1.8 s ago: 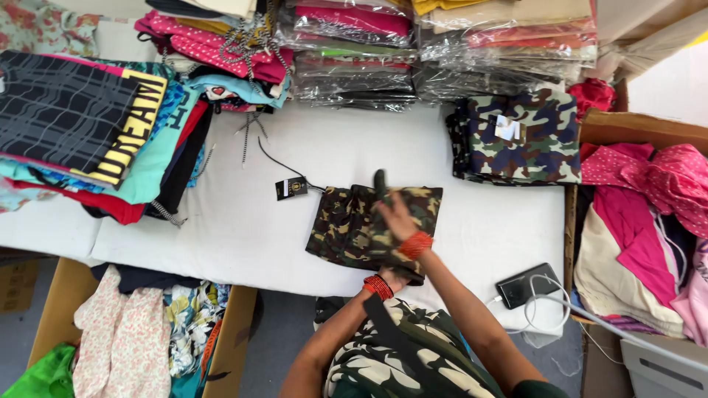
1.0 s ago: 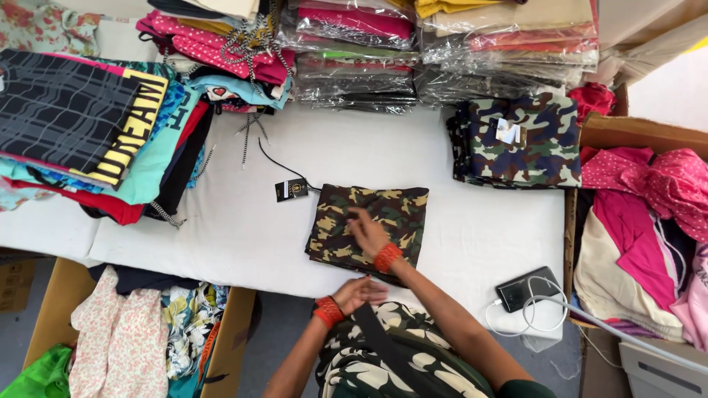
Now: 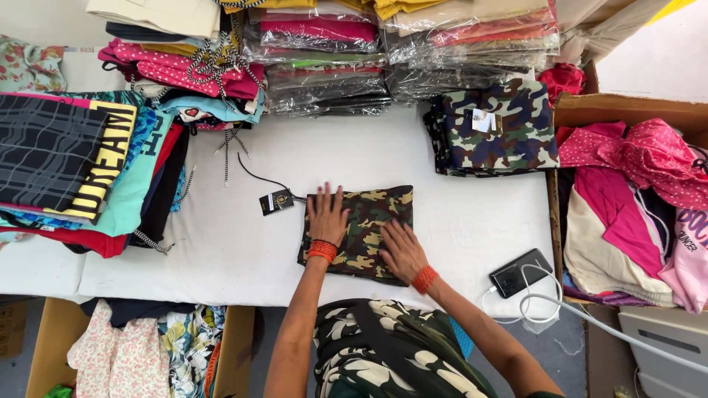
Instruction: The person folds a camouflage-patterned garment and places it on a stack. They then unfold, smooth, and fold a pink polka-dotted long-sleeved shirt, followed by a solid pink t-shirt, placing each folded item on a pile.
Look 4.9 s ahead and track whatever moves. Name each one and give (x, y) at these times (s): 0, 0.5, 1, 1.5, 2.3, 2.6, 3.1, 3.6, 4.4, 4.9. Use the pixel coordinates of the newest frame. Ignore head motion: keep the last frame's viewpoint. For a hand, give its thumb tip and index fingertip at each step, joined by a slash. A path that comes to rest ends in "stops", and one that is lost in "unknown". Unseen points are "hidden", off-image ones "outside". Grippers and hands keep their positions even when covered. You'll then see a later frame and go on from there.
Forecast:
green camouflage garment: (361, 232) (359, 235) (361, 236) (359, 237) (365, 240) (418, 228) (531, 140) (512, 126) (524, 108) (543, 106)
left hand: (349, 208)/(339, 185) (337, 217)/(331, 196) (325, 231)/(306, 214) (322, 231)/(305, 233) (328, 228)/(327, 224) (379, 213)/(377, 190) (486, 136)/(472, 110) (468, 133)/(450, 122) (435, 102)/(426, 111) (492, 147)/(489, 138)
right hand: (380, 251)/(381, 225) (396, 211)/(415, 189) (405, 241)/(422, 220) (400, 245)/(422, 226) (400, 233)/(414, 222) (453, 222)/(460, 207) (570, 139)/(586, 124) (545, 133)/(567, 117) (522, 164)/(533, 154) (510, 165)/(519, 157)

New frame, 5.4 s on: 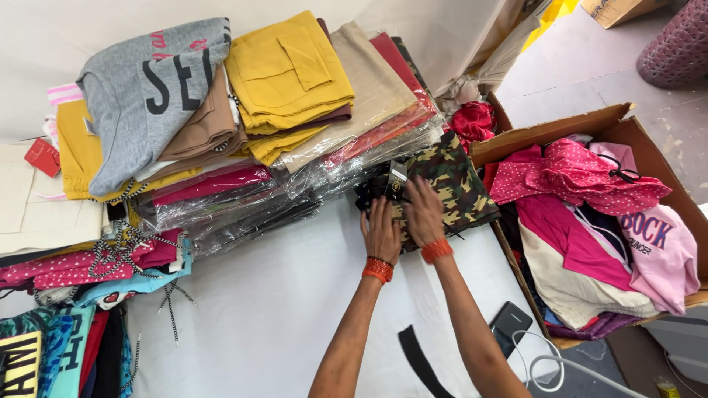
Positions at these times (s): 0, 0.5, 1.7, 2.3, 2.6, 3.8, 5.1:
pink polka-dot pants: (577, 180) (577, 180) (577, 180) (573, 176) (562, 197) (374, 321) (329, 346)
left hand: (396, 220)/(388, 201) (405, 215)/(394, 195) (364, 279)/(349, 260) (364, 284)/(350, 263) (371, 287)/(352, 264) (285, 380)/(285, 356) (199, 374)/(203, 361)
right hand: (405, 203)/(410, 180) (394, 201)/(397, 174) (525, 199)/(540, 185) (538, 203)/(558, 191) (552, 207)/(566, 209) (372, 378)/(366, 362) (391, 304)/(383, 298)

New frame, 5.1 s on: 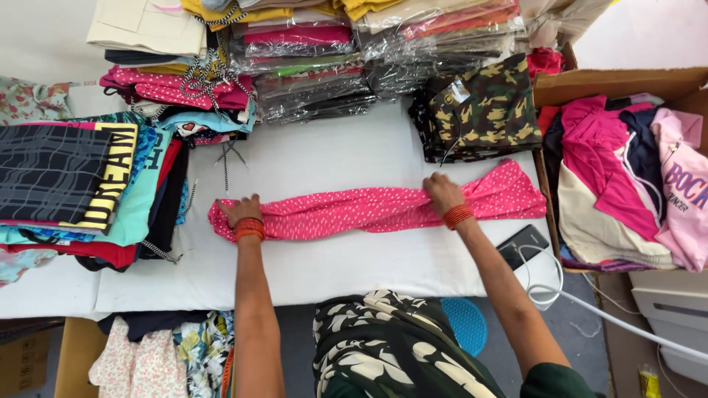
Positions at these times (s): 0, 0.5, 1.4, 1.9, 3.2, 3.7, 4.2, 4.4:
pink polka-dot pants: (371, 210) (340, 200) (358, 209) (344, 189) (344, 242) (348, 242) (355, 245) (337, 236)
left hand: (250, 207)/(254, 201) (230, 231)/(228, 226) (237, 271)/(242, 237) (169, 205)/(165, 199) (262, 215)/(259, 209) (239, 204)/(241, 195) (245, 200)/(246, 198) (223, 178)/(222, 176)
right hand: (433, 196)/(426, 189) (475, 197)/(480, 176) (449, 246)/(450, 233) (516, 171)/(513, 162) (467, 192)/(471, 179) (497, 198)/(492, 183) (492, 185)/(495, 178) (500, 174)/(503, 172)

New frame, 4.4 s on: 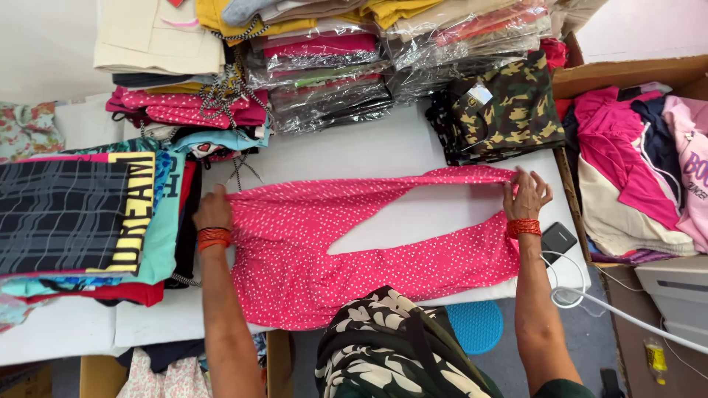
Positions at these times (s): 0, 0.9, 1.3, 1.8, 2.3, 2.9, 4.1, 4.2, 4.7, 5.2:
pink polka-dot pants: (348, 256) (348, 198) (350, 205) (359, 245) (362, 246) (361, 256) (357, 252) (355, 253) (351, 251) (358, 253)
left hand: (222, 199)/(221, 197) (258, 184)/(244, 167) (274, 256)/(256, 243) (231, 274)/(217, 264) (245, 287)/(221, 276) (234, 301)/(222, 290) (239, 300)/(225, 290) (239, 300)/(224, 290) (239, 301)/(224, 291) (243, 299)/(230, 289)
right hand: (510, 182)/(514, 180) (502, 172)/(511, 165) (494, 219)/(489, 206) (511, 209)/(511, 195) (473, 259)/(492, 245) (490, 253)/(509, 237) (545, 264)/(574, 233) (543, 264)/(574, 234) (543, 261)/(568, 234) (513, 244)/(528, 233)

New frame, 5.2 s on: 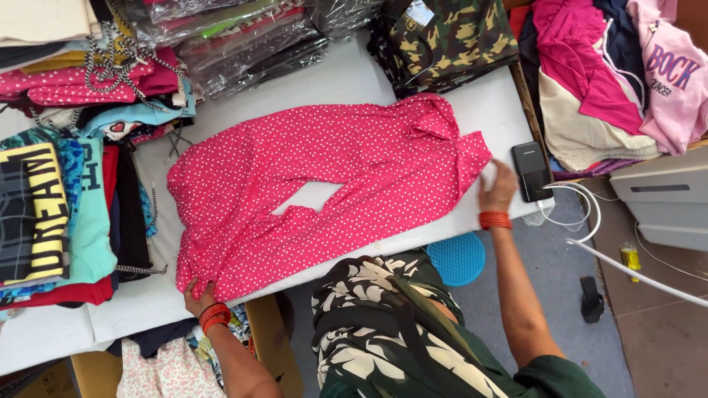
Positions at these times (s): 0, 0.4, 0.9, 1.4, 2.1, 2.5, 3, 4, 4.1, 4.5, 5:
pink polka-dot pants: (327, 212) (325, 211) (327, 214) (309, 216) (318, 220) (323, 207) (318, 181) (317, 195) (316, 194) (323, 203) (322, 202)
left hand: (213, 280)/(197, 274) (211, 289)/(192, 277) (226, 220)/(213, 208) (260, 166)/(256, 162) (259, 203)/(253, 195) (231, 188)/(231, 191) (236, 191)/(230, 166) (208, 278)/(186, 281) (213, 280)/(193, 277) (215, 294)/(193, 281) (184, 242)/(171, 234)
right hand: (480, 175)/(494, 160) (500, 151)/(501, 137) (464, 150)/(475, 129) (381, 64)/(380, 55) (461, 158)/(462, 138) (473, 140)/(476, 139) (497, 92)/(493, 77) (491, 156)/(491, 166) (492, 156)/(493, 166) (522, 171)/(525, 175) (424, 173)/(438, 157)

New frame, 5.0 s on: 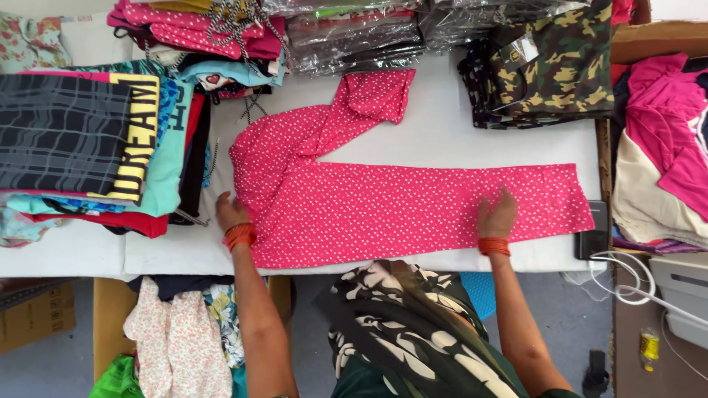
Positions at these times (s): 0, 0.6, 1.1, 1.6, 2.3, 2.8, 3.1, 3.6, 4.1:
left hand: (239, 201)/(229, 190) (241, 172)/(223, 168) (226, 165)/(206, 164) (226, 174)/(210, 174) (233, 227)/(210, 218) (334, 202)/(310, 184) (291, 217)/(262, 210) (293, 210)/(275, 193) (266, 144)/(266, 127)
right hand: (485, 198)/(504, 187) (448, 198)/(464, 179) (449, 197)/(464, 179) (448, 197)/(463, 178) (448, 194)/(464, 176) (399, 216)/(402, 190) (535, 170)/(557, 153) (490, 178)/(509, 157) (400, 101)/(422, 90)

